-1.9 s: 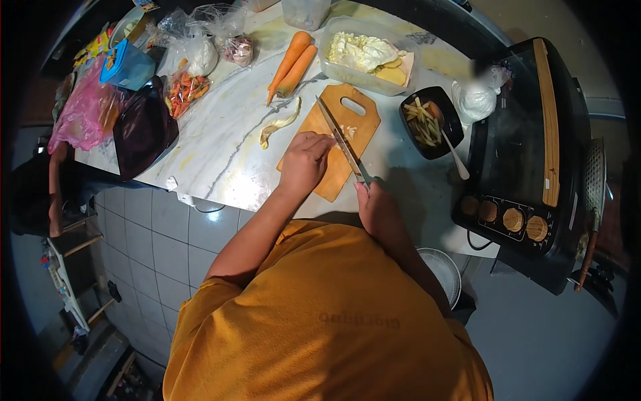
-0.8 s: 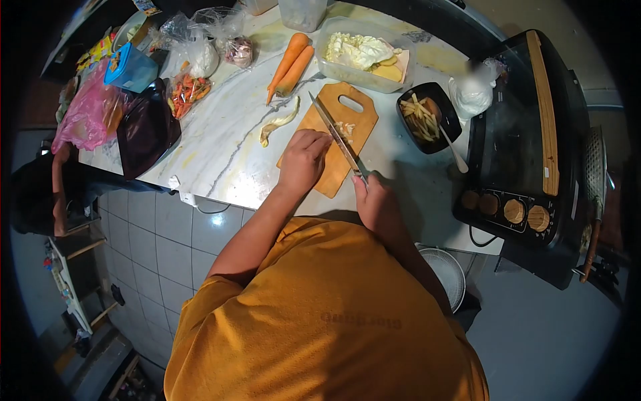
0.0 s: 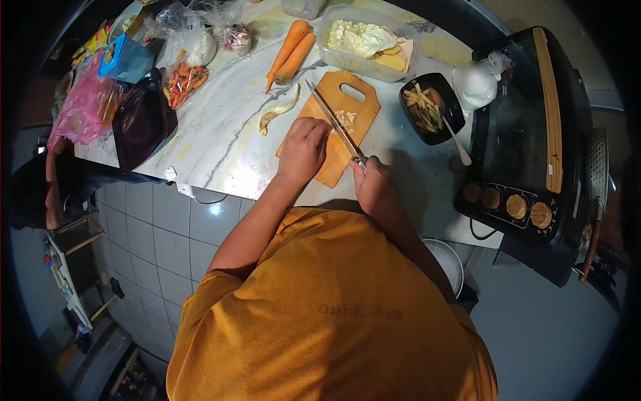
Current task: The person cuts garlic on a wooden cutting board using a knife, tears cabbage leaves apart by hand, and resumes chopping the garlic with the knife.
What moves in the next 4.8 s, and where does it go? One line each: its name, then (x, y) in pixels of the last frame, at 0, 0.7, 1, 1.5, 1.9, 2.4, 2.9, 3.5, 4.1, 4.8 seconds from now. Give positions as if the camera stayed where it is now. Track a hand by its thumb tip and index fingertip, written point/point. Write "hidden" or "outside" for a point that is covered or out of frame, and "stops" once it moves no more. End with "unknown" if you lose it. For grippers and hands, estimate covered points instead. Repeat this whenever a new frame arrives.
long kitchen knife: (337, 123) (335, 126) (334, 126) (342, 119) (362, 119) (359, 115) (352, 124) (351, 123) (351, 122) (360, 122)
left hand: (324, 136)/(328, 128) (326, 134)/(328, 130) (326, 134)/(329, 129) (324, 130)/(329, 120) (328, 128)/(330, 119) (329, 124)/(330, 112) (339, 127)/(337, 123) (338, 128)/(336, 122) (340, 133)/(340, 127) (326, 128)/(326, 117)
right hand: (351, 165)/(366, 172) (348, 168)/(362, 176) (347, 166)/(362, 173) (352, 165)/(367, 172) (371, 156)/(383, 163) (373, 159)/(383, 168) (365, 164)/(374, 173) (361, 165)/(373, 170) (362, 165)/(375, 172) (370, 159)/(381, 167)

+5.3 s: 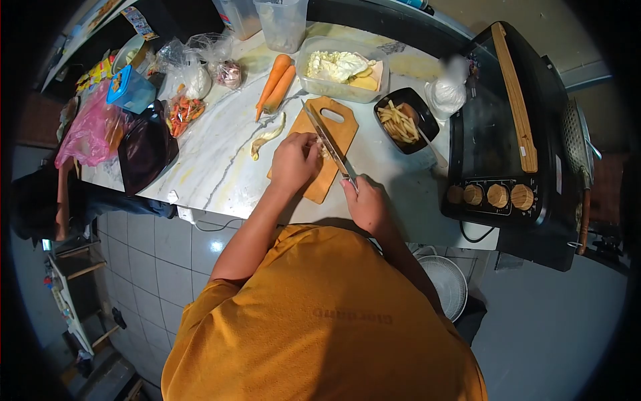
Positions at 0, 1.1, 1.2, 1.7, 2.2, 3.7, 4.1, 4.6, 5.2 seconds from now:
long kitchen knife: (330, 141) (349, 139) (352, 140) (351, 142) (365, 134) (378, 132) (377, 135) (378, 138) (377, 142)
garlic pieces: (322, 147) (322, 147) (324, 147) (325, 139) hidden (323, 45) (322, 48) (324, 56) hidden
left hand: (318, 146)/(314, 138) (343, 149)/(313, 124) (342, 149)/(315, 129) (328, 142)/(321, 139) (318, 151)/(313, 145) (327, 52)/(328, 42) (327, 51)/(323, 47) (324, 64)/(323, 57) (306, 97)/(295, 100)
right hand: (344, 182)/(354, 189) (370, 175)/(380, 180) (373, 175)/(381, 179) (377, 176)/(385, 179) (386, 172)/(391, 177) (395, 172)/(400, 182) stops

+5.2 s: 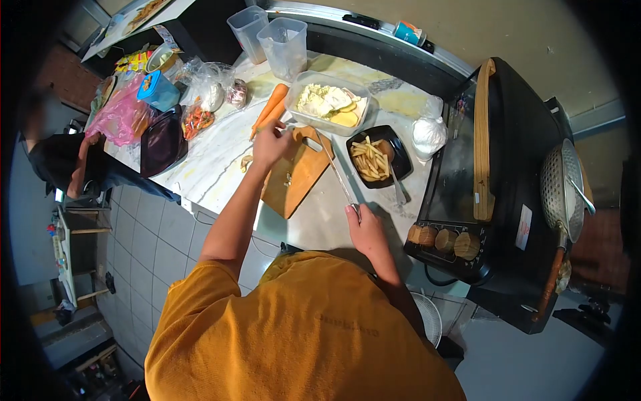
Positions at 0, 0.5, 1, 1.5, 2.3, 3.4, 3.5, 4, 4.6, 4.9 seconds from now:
long kitchen knife: (340, 173) (341, 172) (331, 177) (330, 178) (326, 179) (348, 177) (349, 177) (356, 181) (349, 177) (356, 178)
pale cabbage leaf: (324, 99) (324, 99) (324, 99) (324, 99) (324, 99) (324, 99) (324, 99) (345, 100) (333, 94) (329, 95)
left hand: (289, 127)/(281, 127) (298, 142)/(292, 141) (294, 159)/(287, 156) (284, 174)/(283, 171) (296, 181)/(290, 174) (281, 148)/(281, 145) (286, 119)/(286, 118) (341, 109)/(350, 94) (334, 98)/(343, 89) (336, 100)/(344, 87)

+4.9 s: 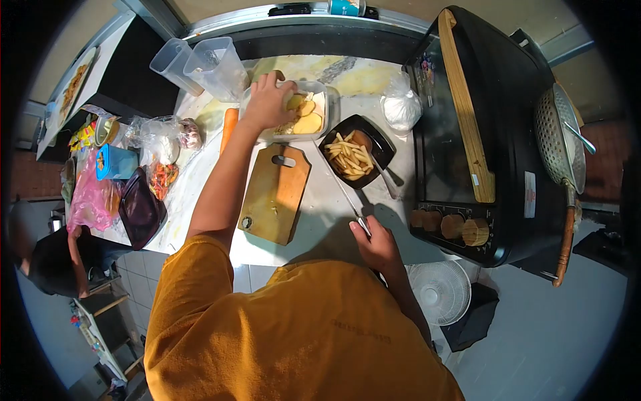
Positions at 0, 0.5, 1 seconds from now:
pale cabbage leaf: (282, 103) (273, 106) (260, 85)
left hand: (291, 108)/(295, 89) (273, 97)/(268, 89) (253, 81)/(248, 79)

